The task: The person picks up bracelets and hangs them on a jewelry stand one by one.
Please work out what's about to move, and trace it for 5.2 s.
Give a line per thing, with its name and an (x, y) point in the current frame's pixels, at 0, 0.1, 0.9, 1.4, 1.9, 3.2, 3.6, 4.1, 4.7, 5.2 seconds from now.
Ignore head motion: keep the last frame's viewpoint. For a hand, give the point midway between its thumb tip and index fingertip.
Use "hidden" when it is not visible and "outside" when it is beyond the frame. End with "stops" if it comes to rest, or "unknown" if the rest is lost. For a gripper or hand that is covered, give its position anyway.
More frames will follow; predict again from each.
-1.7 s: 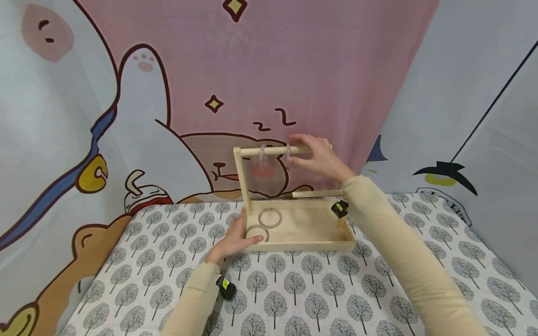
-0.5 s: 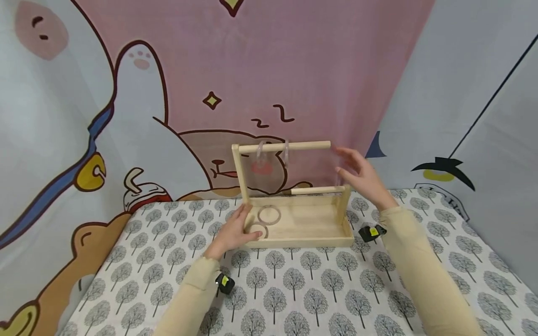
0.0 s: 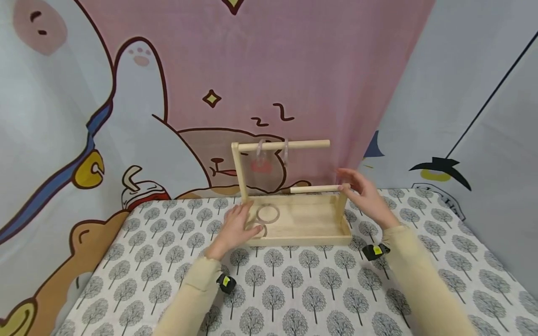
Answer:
pale pink translucent bangle: (267, 214) (267, 214) (267, 214) (267, 214) (272, 215) (277, 220) (278, 220) (279, 220) (279, 217) (277, 214)
left hand: (263, 213) (262, 212) (275, 209) (274, 208) (277, 211) (280, 222) (282, 223) (285, 221) (285, 218) (283, 214)
right hand: (345, 179) (346, 182) (348, 206) (346, 217) (348, 223) stops

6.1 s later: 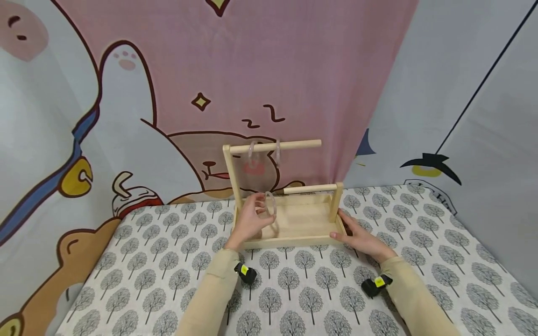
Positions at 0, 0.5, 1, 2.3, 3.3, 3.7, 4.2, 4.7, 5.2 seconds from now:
pale pink translucent bangle: (271, 204) (275, 200) (286, 196) (312, 191) (316, 195) stops
left hand: (276, 207) (281, 203) (291, 199) (319, 193) (320, 195) (304, 192) (289, 200) (281, 207) (274, 213)

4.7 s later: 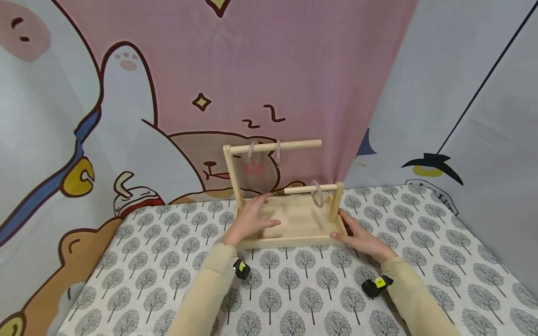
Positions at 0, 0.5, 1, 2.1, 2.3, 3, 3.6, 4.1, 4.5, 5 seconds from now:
pale pink translucent bangle: hidden (256, 231) (256, 231) (258, 229) (261, 228) (265, 225) (265, 223) (264, 220) (264, 215) (267, 209)
left hand: (282, 208) (274, 213) (275, 221) (274, 221) (275, 221) (273, 222) (274, 222) (276, 217) (276, 210) (278, 204)

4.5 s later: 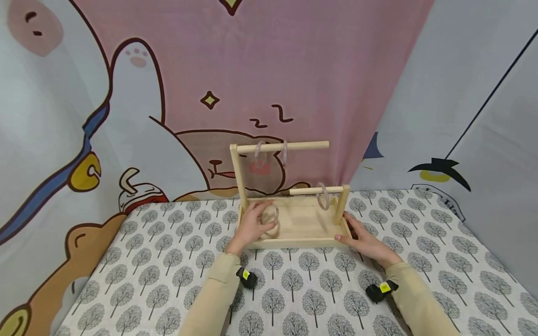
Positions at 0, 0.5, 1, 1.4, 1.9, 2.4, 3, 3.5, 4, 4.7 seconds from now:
pale pink translucent bangle: (269, 216) (271, 209) (277, 202) (284, 198) (292, 196) (299, 196) (306, 196) stops
left hand: (281, 211) (283, 205) (287, 199) (294, 194) (302, 193) (309, 194) (315, 194) (318, 194) (316, 193) (278, 201)

